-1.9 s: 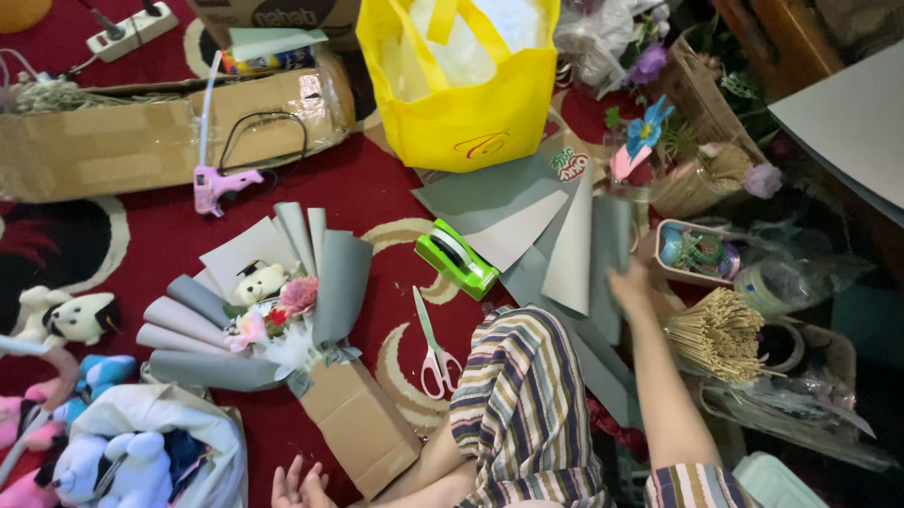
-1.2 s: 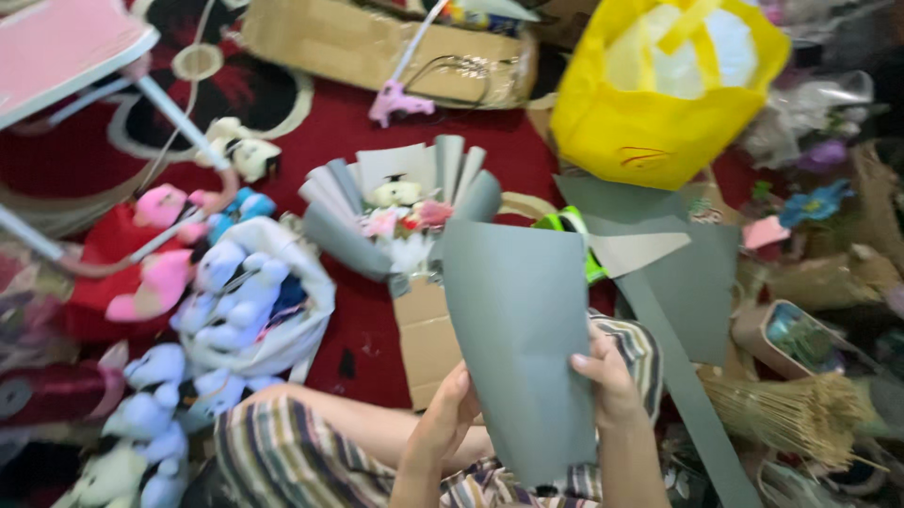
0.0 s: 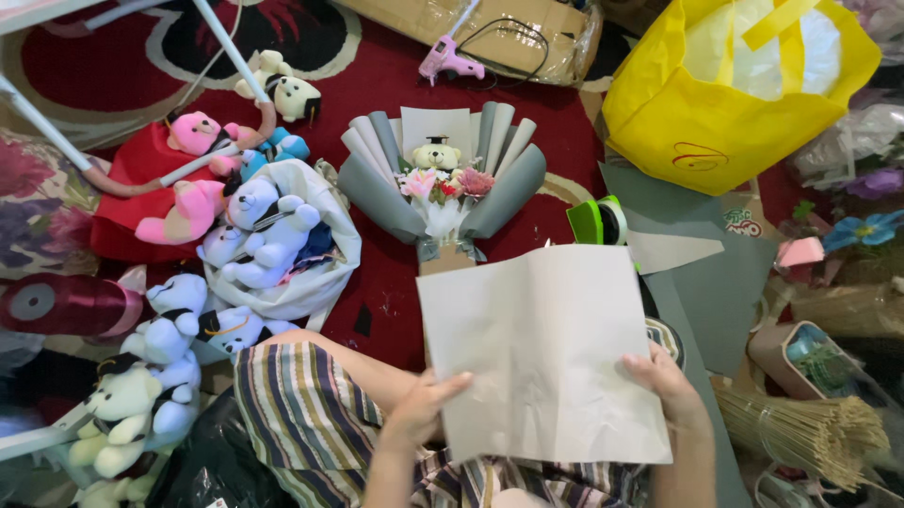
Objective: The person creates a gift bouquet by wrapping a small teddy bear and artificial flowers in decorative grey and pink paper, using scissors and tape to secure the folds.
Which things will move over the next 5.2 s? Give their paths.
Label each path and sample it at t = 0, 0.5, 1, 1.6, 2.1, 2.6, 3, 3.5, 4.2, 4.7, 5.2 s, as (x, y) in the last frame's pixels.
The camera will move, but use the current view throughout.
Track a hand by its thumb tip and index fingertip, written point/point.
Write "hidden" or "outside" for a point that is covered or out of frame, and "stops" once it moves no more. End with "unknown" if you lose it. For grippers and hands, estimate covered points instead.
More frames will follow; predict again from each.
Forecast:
grey two-tone wrapping paper sheet: (544, 356) (517, 346) (509, 350) (496, 340) (522, 343) (476, 361) (498, 345) (511, 345) (495, 359) (494, 350) (497, 338)
left hand: (473, 375)/(473, 360) (458, 344)/(439, 350) (485, 344)/(501, 339) (462, 337)/(465, 322) (464, 371)/(471, 317) (450, 339)/(488, 322) (501, 379)/(498, 337) (510, 374)/(509, 345) (504, 384)/(508, 361) (485, 371)/(462, 326) (497, 370)/(500, 348)
right hand: (620, 363)/(608, 338) (539, 390)/(523, 359) (514, 384)/(505, 373) (503, 405)/(491, 410) (548, 386)/(524, 364) (513, 401)/(483, 392) (526, 369)/(508, 362) (530, 376)/(519, 355) (515, 387)/(515, 395) (523, 380)/(514, 362) (520, 376)/(517, 367)

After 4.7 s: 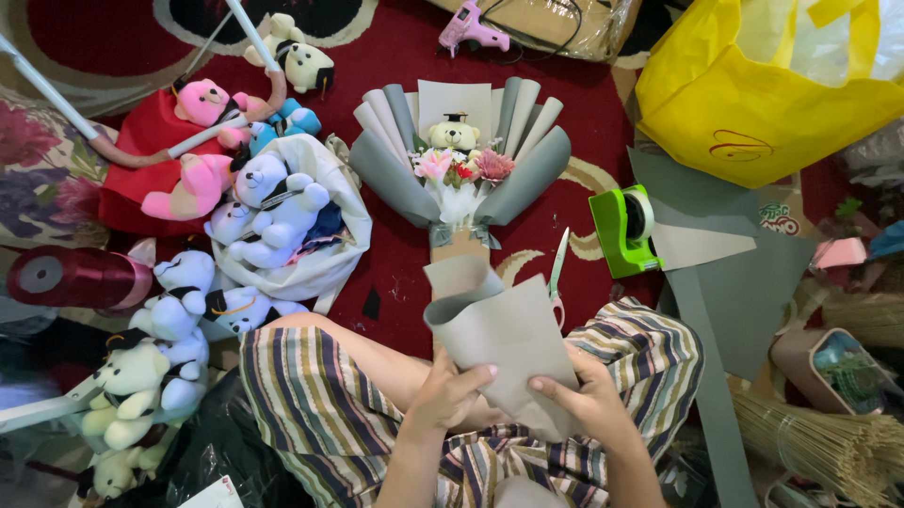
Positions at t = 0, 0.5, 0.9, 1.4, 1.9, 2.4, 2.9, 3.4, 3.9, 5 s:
grey two-tone wrapping paper sheet: (504, 346) (508, 333) (513, 340) (537, 324) (520, 342) (495, 327) (498, 286) (492, 236) (511, 231) (511, 238)
teddy bear and flower bouquet: (458, 179) (458, 179) (458, 179) (458, 179) (458, 179) (452, 176) (494, 192) (491, 182) stops
left hand: (494, 367)/(472, 318) (506, 367)/(511, 343) (498, 375)/(511, 347) (526, 364)/(529, 342) (492, 375)/(499, 358) (435, 352)/(447, 349) (442, 305)/(468, 294) (453, 245)/(468, 227) (461, 230)/(466, 216) (463, 213)/(462, 214)
right hand: (534, 379)/(525, 359) (530, 375)/(527, 364) (535, 380)/(546, 352) (541, 353)/(555, 322) (604, 295)/(595, 299) (482, 306)/(485, 293) (471, 338)/(466, 318) (459, 284)/(467, 277) (467, 224)/(483, 236) (471, 260)/(477, 270)

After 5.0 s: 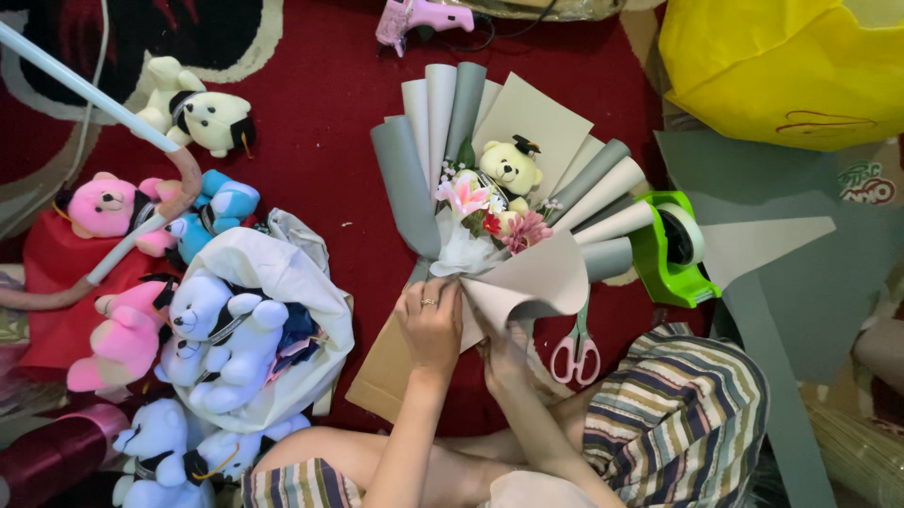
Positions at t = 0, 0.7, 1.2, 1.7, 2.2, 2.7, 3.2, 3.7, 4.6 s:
grey two-tone wrapping paper sheet: (523, 289) (513, 293) (509, 290) (508, 306) (499, 307) (514, 307) stops
left hand: (458, 285)/(457, 285) (457, 303)/(461, 294) (452, 299)/(458, 304) (455, 302)/(458, 303) (453, 305)/(454, 290) (472, 307)/(463, 295) (462, 315)/(462, 295) (457, 319)/(460, 303) (467, 314)/(462, 292)
right hand: (480, 313)/(489, 321) (483, 314)/(486, 315) (486, 306)/(490, 305) (515, 350)/(513, 341) (487, 354)/(491, 308) (561, 278)/(545, 274) (523, 374)/(545, 342) (493, 339)/(490, 331) (530, 288)/(540, 306)

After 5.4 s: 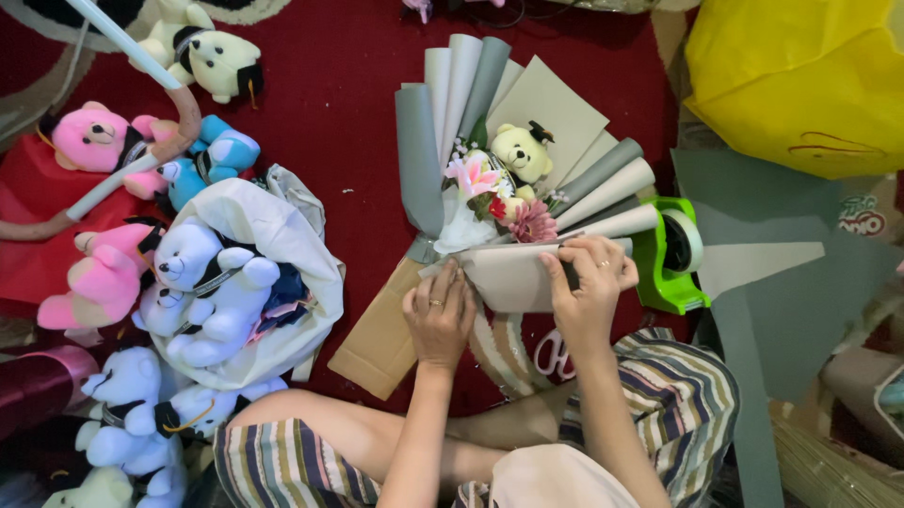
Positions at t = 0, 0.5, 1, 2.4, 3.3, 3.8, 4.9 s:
grey two-tone wrapping paper sheet: (516, 277) (513, 272) (537, 314) (560, 364) (527, 272) (526, 273) (512, 286)
left hand: (467, 287)/(461, 275) (449, 293)/(447, 272) (445, 348)/(436, 325) (465, 416)/(476, 400) (464, 267)/(459, 263) (469, 270)/(468, 262) (457, 276)/(460, 269)
right hand: (539, 253)/(557, 259) (474, 308)/(488, 297) (486, 329)/(497, 308) (497, 398)/(516, 368) (472, 276)/(490, 271) (472, 272)/(483, 281) (470, 275)/(484, 273)

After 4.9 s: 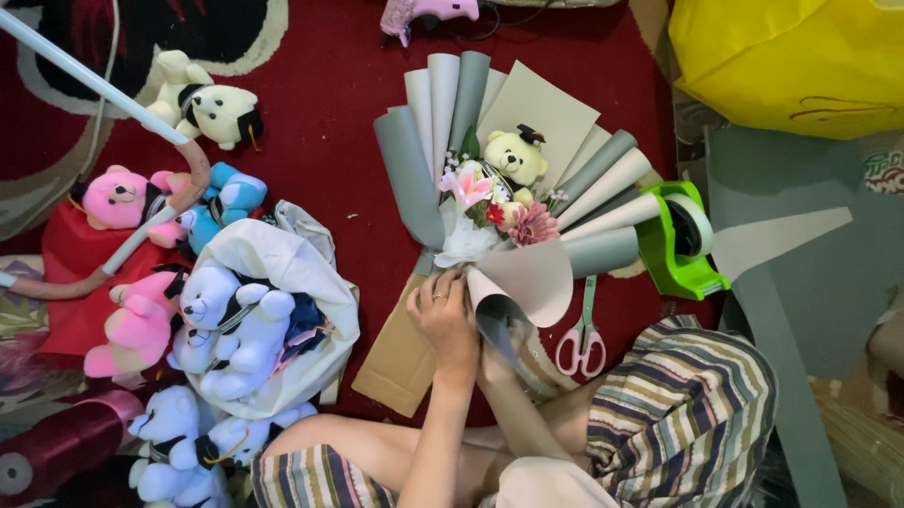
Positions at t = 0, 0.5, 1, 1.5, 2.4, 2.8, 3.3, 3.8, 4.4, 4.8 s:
grey two-tone wrapping paper sheet: (518, 292) (510, 285) (493, 268) (506, 264) (526, 290) (527, 295) (524, 294) (524, 291) (522, 278) (523, 280)
left hand: (463, 288)/(465, 282) (467, 284)/(466, 287) (469, 308)/(470, 302) (463, 300)/(468, 288) (469, 298)/(471, 287) (467, 294)/(471, 278) (468, 297)/(471, 281) (472, 292)/(473, 276) stops
right hand: (476, 286)/(490, 282) (480, 297)/(487, 290) (473, 301)/(476, 291) (484, 297)/(488, 286) (507, 318)/(505, 312) (586, 351)/(591, 340) (572, 286)/(576, 292) (591, 264)/(593, 257) (563, 279)/(571, 283) (562, 283)/(569, 289)

